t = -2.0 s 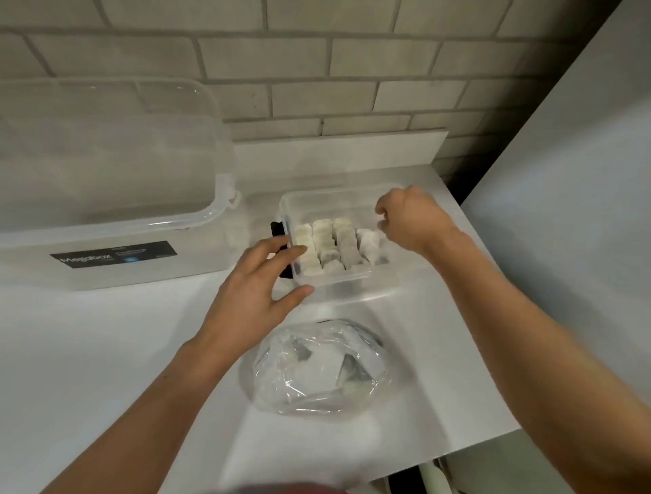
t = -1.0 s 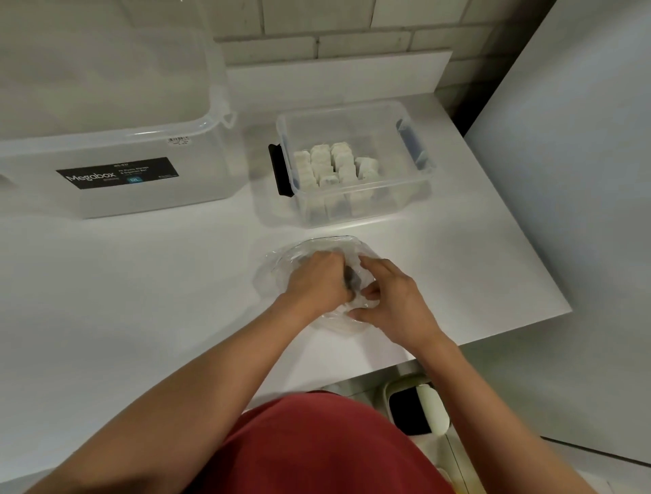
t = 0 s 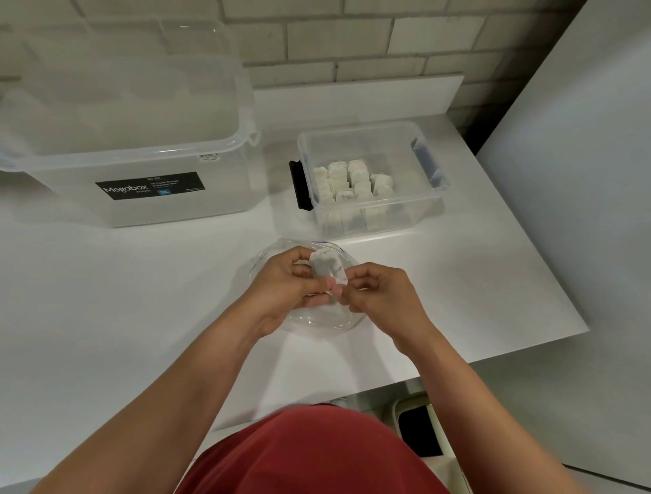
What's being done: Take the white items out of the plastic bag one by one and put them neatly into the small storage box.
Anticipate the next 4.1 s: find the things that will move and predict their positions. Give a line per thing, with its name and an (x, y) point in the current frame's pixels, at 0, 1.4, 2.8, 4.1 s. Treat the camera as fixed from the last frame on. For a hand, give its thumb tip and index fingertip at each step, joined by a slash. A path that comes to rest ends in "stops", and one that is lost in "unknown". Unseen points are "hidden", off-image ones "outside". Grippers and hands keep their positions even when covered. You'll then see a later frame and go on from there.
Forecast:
clear plastic zip bag: (313, 295) (313, 295) (313, 295) (309, 282)
white tea bag: (328, 266) (328, 257) (388, 187) (381, 183)
left hand: (334, 285)/(329, 265) (312, 268)/(327, 250) (333, 202)/(332, 203) (296, 268)/(290, 271)
right hand: (333, 288)/(342, 282) (340, 255)/(335, 239) (401, 163)/(393, 172) (314, 280)/(300, 280)

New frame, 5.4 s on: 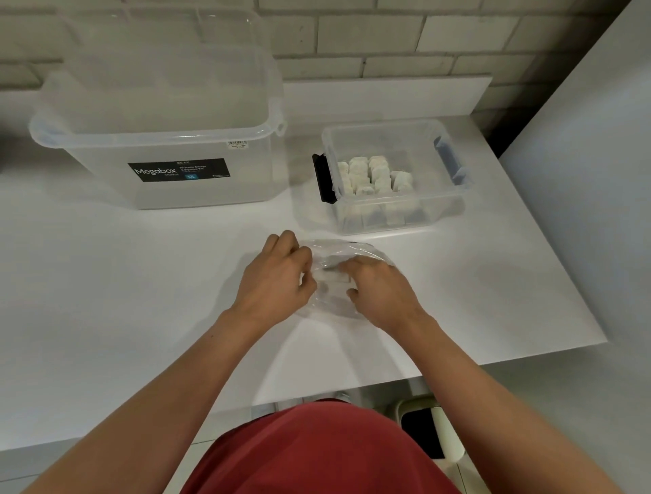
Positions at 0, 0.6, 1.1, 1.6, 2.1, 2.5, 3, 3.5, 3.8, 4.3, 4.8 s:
clear plastic zip bag: (336, 281) (329, 269) (340, 279) (353, 282) (362, 292) (360, 289) (358, 287) (360, 282) (360, 267) (357, 268) (354, 269)
white tea bag: hidden hidden (357, 278) (404, 236) (469, 113) (419, 136) (413, 191) (419, 186) (419, 186) hidden hidden
left hand: (305, 275)/(303, 272) (286, 290)/(312, 232) (312, 290)/(323, 234) (314, 286)/(319, 238) (331, 274)/(342, 229) (329, 271)/(339, 226) (324, 268)/(336, 225) (333, 263)/(336, 219) (343, 273)/(328, 211) (338, 292)/(325, 228) (317, 256)/(341, 243)
right hand: (358, 289)/(332, 262) (339, 294)/(326, 265) (354, 280)/(346, 274) (414, 238)/(411, 215) (463, 126)/(470, 102) (418, 140)/(411, 143) (420, 188)/(415, 189) (440, 171)/(428, 155) (403, 213)/(404, 215) (403, 289)/(391, 260) (403, 291)/(392, 251)

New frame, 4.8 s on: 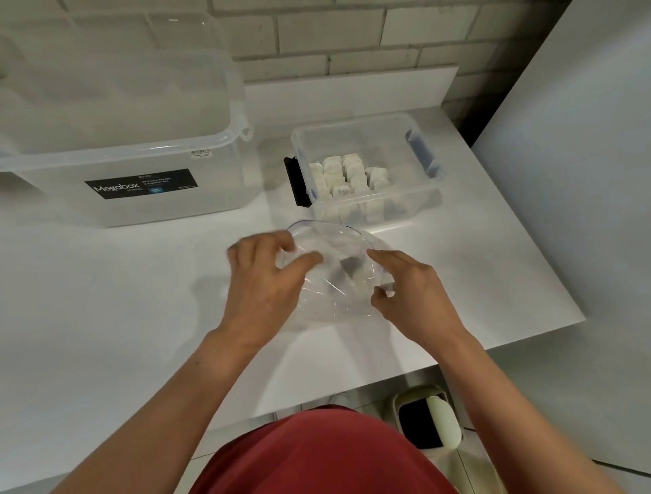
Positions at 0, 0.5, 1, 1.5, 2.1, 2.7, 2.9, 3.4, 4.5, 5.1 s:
clear plastic zip bag: (334, 271) (335, 273) (340, 273) (351, 275) (345, 286) (355, 278) (355, 279) (349, 286) (359, 289) (359, 289)
white tea bag: hidden hidden hidden hidden hidden hidden hidden (355, 286) (375, 251) (362, 238)
white tea bag: hidden hidden hidden hidden hidden hidden hidden hidden (336, 261) (341, 220)
left hand: (292, 262)/(315, 248) (346, 288)/(363, 275) (365, 292)/(363, 276) (343, 277)/(361, 269) (309, 276)/(340, 256) (313, 274)/(349, 236) (310, 274)/(348, 241) (317, 267)/(331, 251) (317, 254)/(317, 240) (337, 245)/(340, 230)
right hand: (383, 290)/(369, 250) (386, 293)/(370, 254) (393, 290)/(374, 253) (404, 290)/(384, 258) (387, 308)/(374, 294) (388, 286)/(374, 265) (392, 290)/(378, 262) (363, 307)/(369, 296) (380, 263)/(381, 245) (368, 245)/(375, 224)

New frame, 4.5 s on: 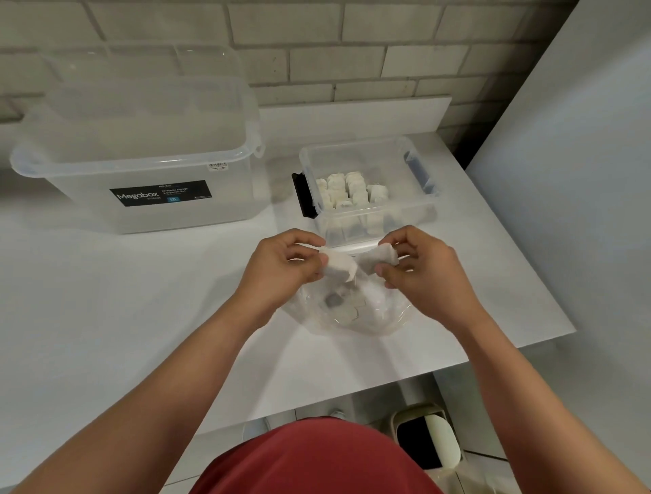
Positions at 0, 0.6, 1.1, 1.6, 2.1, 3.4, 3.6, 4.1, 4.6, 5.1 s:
white tea bag: (376, 258) (365, 243) (362, 220) (364, 201) (385, 137) (379, 193) stops
white tea bag: (340, 266) (346, 227) (356, 209) (357, 200) (383, 132) (380, 188) (380, 188) hidden hidden hidden
left hand: (322, 259)/(323, 246) (342, 250)/(345, 236) (341, 234)/(355, 215) (363, 214)/(359, 202) (373, 140)/(371, 129) (340, 214)/(338, 206) (342, 213)/(342, 196) (325, 308)/(334, 300) (332, 323)/(347, 309) (336, 290)/(338, 294)
right hand: (381, 268)/(382, 251) (371, 248)/(377, 229) (375, 222)/(388, 203) (371, 196)/(375, 158) (399, 113)/(395, 110) (405, 189)/(393, 182) (417, 151)/(411, 141) (376, 304)/(366, 295) (356, 308)/(348, 308) (368, 294)/(364, 296)

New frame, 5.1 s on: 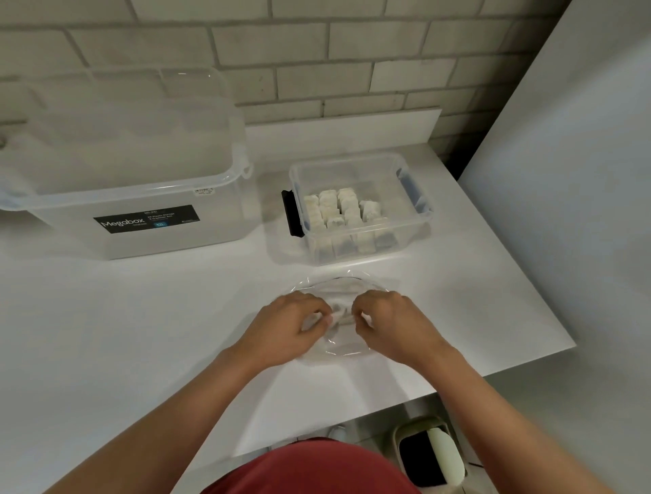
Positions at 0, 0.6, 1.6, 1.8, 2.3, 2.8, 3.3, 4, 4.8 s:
small clear storage box with black latches: (358, 208) (358, 208) (358, 208) (358, 208) (358, 208) (358, 208) (358, 208) (360, 204) (337, 153)
pair of white tea bags: (341, 317) (337, 286) (375, 221) (413, 154) (371, 204) stops
left hand: (328, 314)/(331, 317) (322, 275)/(332, 281) (362, 220)/(358, 220) (333, 220)/(316, 192) (328, 232)/(312, 197) (329, 235)/(313, 199) (330, 233)/(313, 199) (312, 219)/(300, 199) (295, 161)/(282, 147)
right hand: (362, 317)/(358, 318) (356, 276)/(348, 275) (384, 209)/(380, 207) (430, 143)/(424, 144) (384, 184)/(369, 191) (387, 184)/(373, 181) (385, 178)/(379, 176) (420, 195)/(423, 194) (390, 139)/(395, 130)

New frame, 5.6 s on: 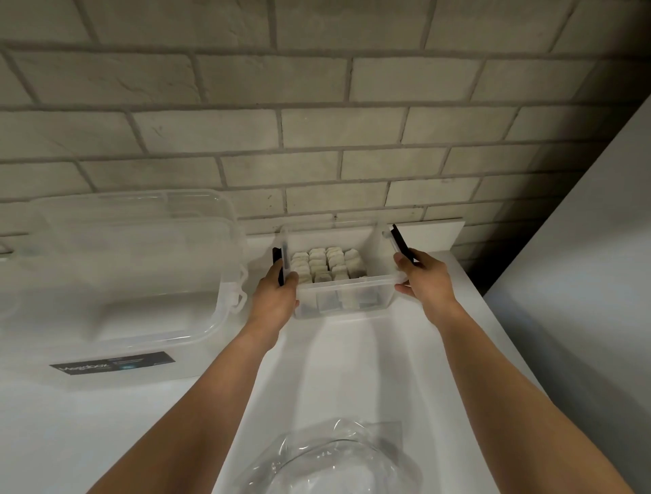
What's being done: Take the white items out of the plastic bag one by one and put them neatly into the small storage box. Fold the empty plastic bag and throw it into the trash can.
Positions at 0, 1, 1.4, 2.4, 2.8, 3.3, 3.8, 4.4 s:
clear plastic zip bag: (328, 463) outside (307, 457) (319, 432) (315, 433) (312, 443) (321, 444) (335, 440)
left hand: (292, 272)/(281, 250) outside (216, 474)/(216, 468) (226, 476)/(226, 474) (216, 492)/(222, 470) outside (225, 456)/(242, 459) (293, 493)/(294, 470)
right hand: (399, 254)/(400, 252) outside outside/(374, 469) outside/(385, 475) outside outside outside (429, 487)/outside

